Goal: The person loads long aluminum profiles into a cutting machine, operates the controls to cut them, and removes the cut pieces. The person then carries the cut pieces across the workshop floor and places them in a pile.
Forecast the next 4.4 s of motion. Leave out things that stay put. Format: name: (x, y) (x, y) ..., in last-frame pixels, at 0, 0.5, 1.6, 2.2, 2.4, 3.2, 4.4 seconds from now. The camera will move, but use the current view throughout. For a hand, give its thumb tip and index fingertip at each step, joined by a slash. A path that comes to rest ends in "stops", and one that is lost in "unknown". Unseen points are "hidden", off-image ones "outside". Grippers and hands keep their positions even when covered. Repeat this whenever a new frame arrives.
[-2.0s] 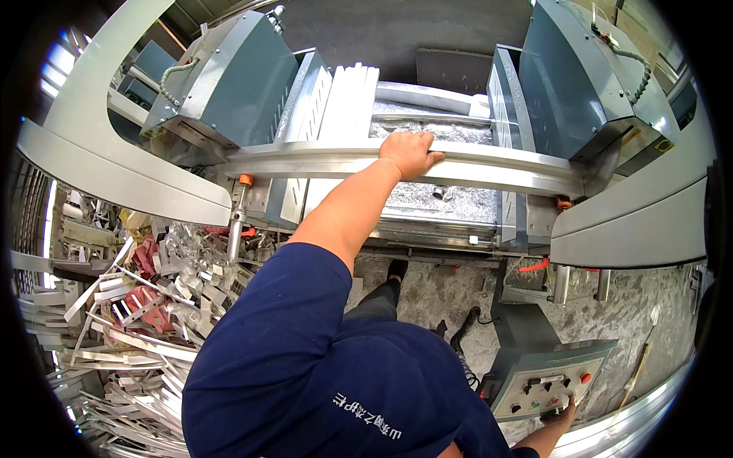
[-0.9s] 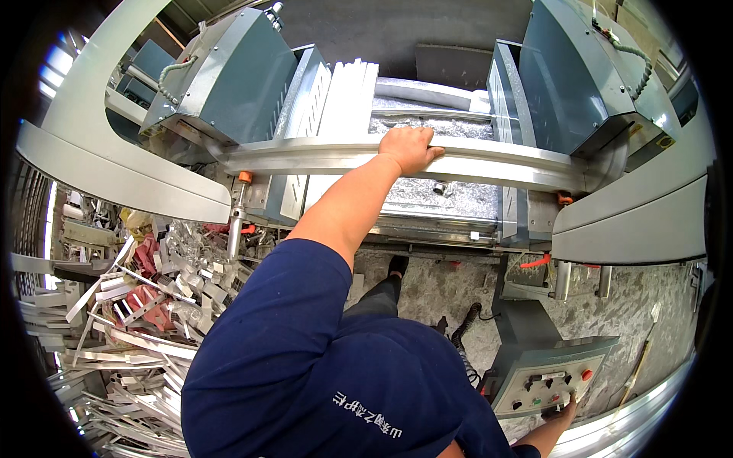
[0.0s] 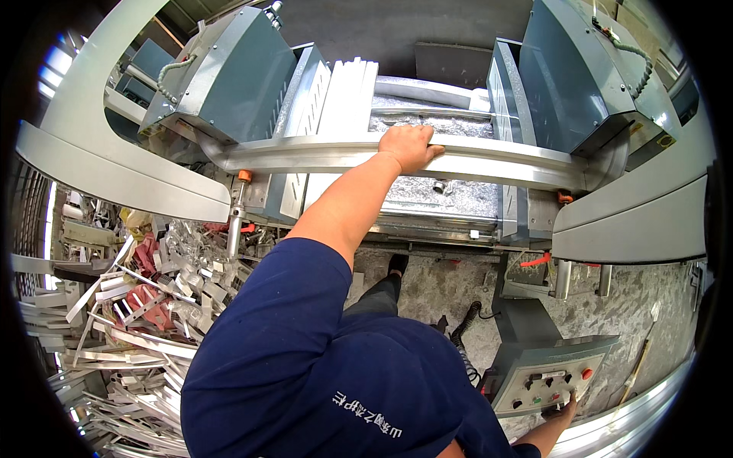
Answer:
cut aluminum profile bundle: (403, 150) (402, 151) (421, 155) (409, 156) (413, 153) (410, 154) (383, 149)
left hand: (442, 149)/(423, 140) (441, 148)/(422, 140) (442, 156)/(424, 146) (442, 159)/(427, 147) (440, 157)/(422, 147) (441, 159)/(423, 149) (408, 175)/(408, 139)
right hand: (577, 389)/(561, 395) (577, 387)/(561, 390) (514, 411)/(519, 415) (495, 309)/(505, 303) (494, 295)/(502, 287) (456, 224)/(457, 222) (465, 236)/(466, 235)

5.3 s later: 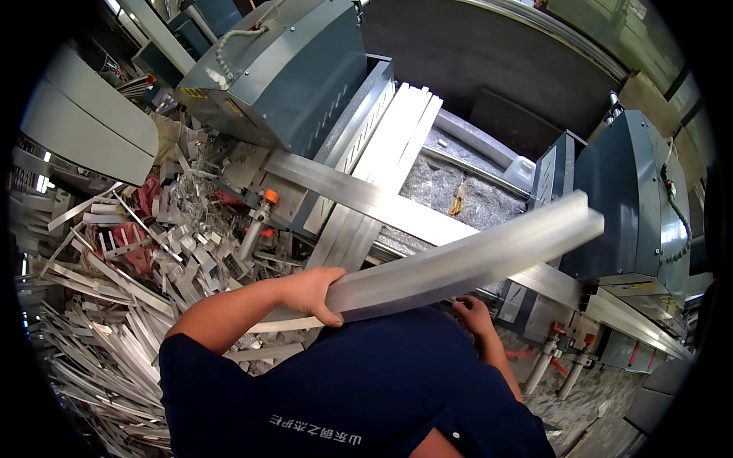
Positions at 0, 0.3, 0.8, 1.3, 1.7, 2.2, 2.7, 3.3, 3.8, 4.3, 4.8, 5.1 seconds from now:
cut aluminum profile bundle: (418, 278) (396, 249) (362, 221) (340, 214) (350, 223) (323, 293) (348, 259) (373, 171) (376, 159) (373, 157) hidden hidden
cut aluminum profile bundle: (407, 215) (407, 215) (407, 215) (407, 215) (407, 215) (407, 215) (407, 215) (407, 215) (407, 215) (407, 215) (445, 235) (450, 229)
left hand: (338, 325)/(341, 289) (324, 325)/(352, 303) (298, 301)/(333, 293) (293, 301)/(323, 297) (302, 320)/(321, 304) (275, 382)/(276, 359) (326, 325)/(312, 308) (370, 216)/(361, 206) (378, 185)/(365, 158) (385, 238)/(388, 223) (356, 215)/(371, 186) (336, 189)/(355, 165)
right hand: (454, 304)/(456, 301) (453, 304)/(456, 301) (443, 303)/(452, 281) (421, 296)/(423, 272) (421, 294)/(421, 279) (445, 302)/(448, 293) (452, 305)/(462, 297) (460, 344)/(472, 340) (449, 372)/(453, 372) (449, 344)/(456, 345) (479, 282)/(487, 286) (515, 285)/(534, 268)

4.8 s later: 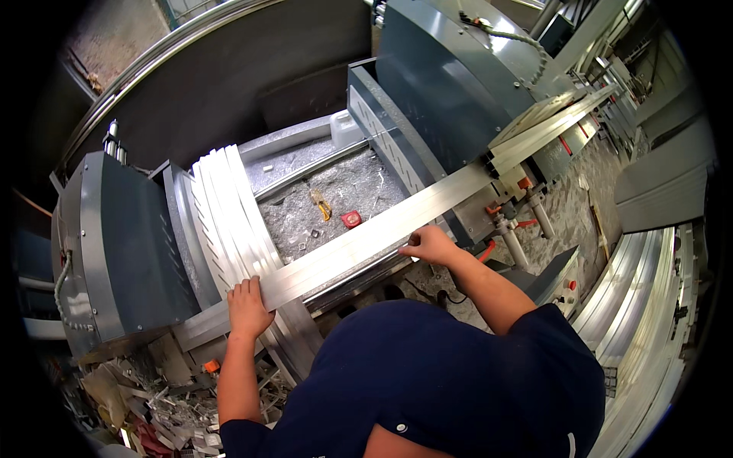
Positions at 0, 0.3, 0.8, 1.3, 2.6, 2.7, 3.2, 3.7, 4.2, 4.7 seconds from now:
cut aluminum profile bundle: (341, 254) (335, 260) (332, 265) (390, 197) (381, 247) (381, 247) (381, 247) hidden hidden hidden
left hand: (271, 309)/(255, 279) (238, 316)/(228, 288) (155, 302)/(111, 303) (306, 275)/(284, 247) (433, 300)/(415, 292) (435, 282)/(413, 280) (408, 260)/(390, 243) (412, 244)/(389, 235) (413, 246)/(389, 235) unknown
right hand: (403, 250)/(411, 244) (430, 225)/(431, 201) (489, 237)/(491, 200) (432, 271)/(448, 246) (540, 281)/(541, 275) (554, 270)/(556, 267) (552, 214)/(559, 210) (549, 164)/(549, 156) (564, 163)/(562, 160) (568, 162)/(565, 160)

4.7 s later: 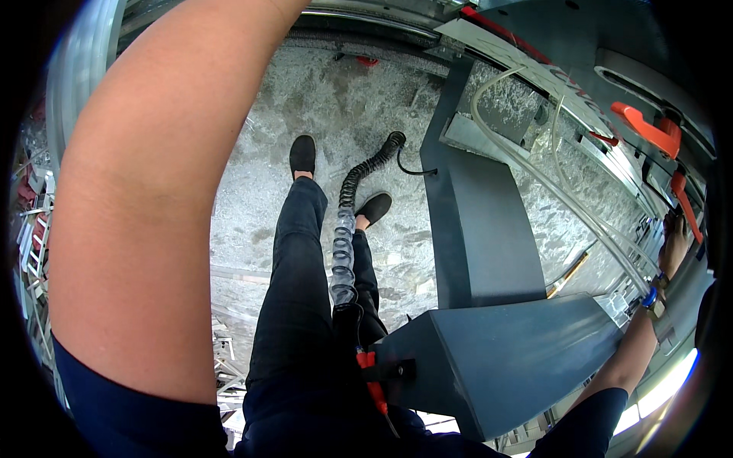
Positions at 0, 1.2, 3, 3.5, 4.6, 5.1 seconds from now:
right hand: (680, 216)/(676, 208) (672, 191)/(671, 186) (672, 191)/(670, 189) (672, 195)/(673, 188) (673, 191)/(672, 190) (679, 202)/(671, 192)

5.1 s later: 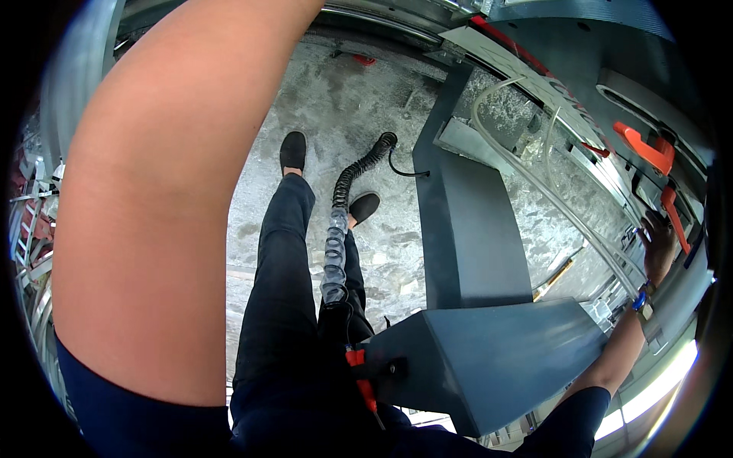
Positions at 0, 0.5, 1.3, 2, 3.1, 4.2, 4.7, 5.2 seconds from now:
left hand: outside outside (382, 56)/(361, 14) unknown
right hand: (669, 225)/(661, 214) (666, 231)/(659, 229) (548, 375)/(574, 364) (571, 389)/(592, 374) (610, 372)/(642, 345) unknown

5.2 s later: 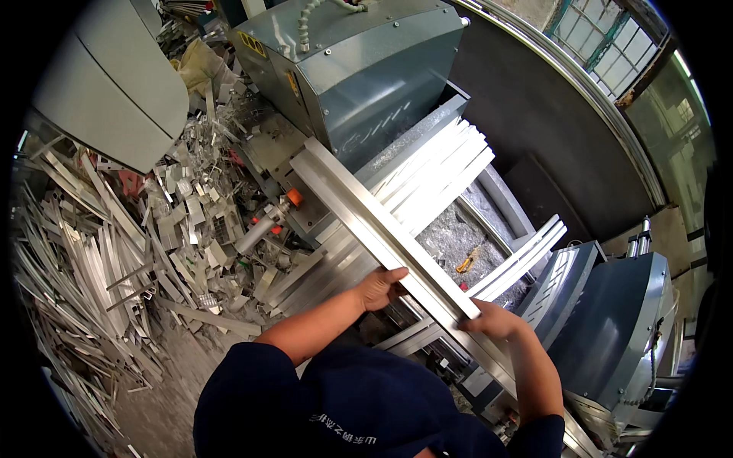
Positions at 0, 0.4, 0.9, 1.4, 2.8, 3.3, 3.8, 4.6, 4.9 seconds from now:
long aluminum profile bundle: (498, 361) (476, 331) (479, 334) (479, 334) (545, 424) (543, 423) (543, 418) (543, 417) (548, 422)
left hand: (406, 270)/(418, 266) (396, 250)/(408, 247) (397, 256)/(410, 252) (399, 256)/(411, 251) (460, 276)/(454, 259) (465, 280)/(457, 260) (469, 279)/(458, 263) (468, 276)/(458, 259) (479, 302)/(483, 281)
right hand: (460, 327)/(460, 309) (444, 306)/(445, 285) (447, 325)/(463, 293) (449, 326)/(465, 290) outside outside outside outside outside

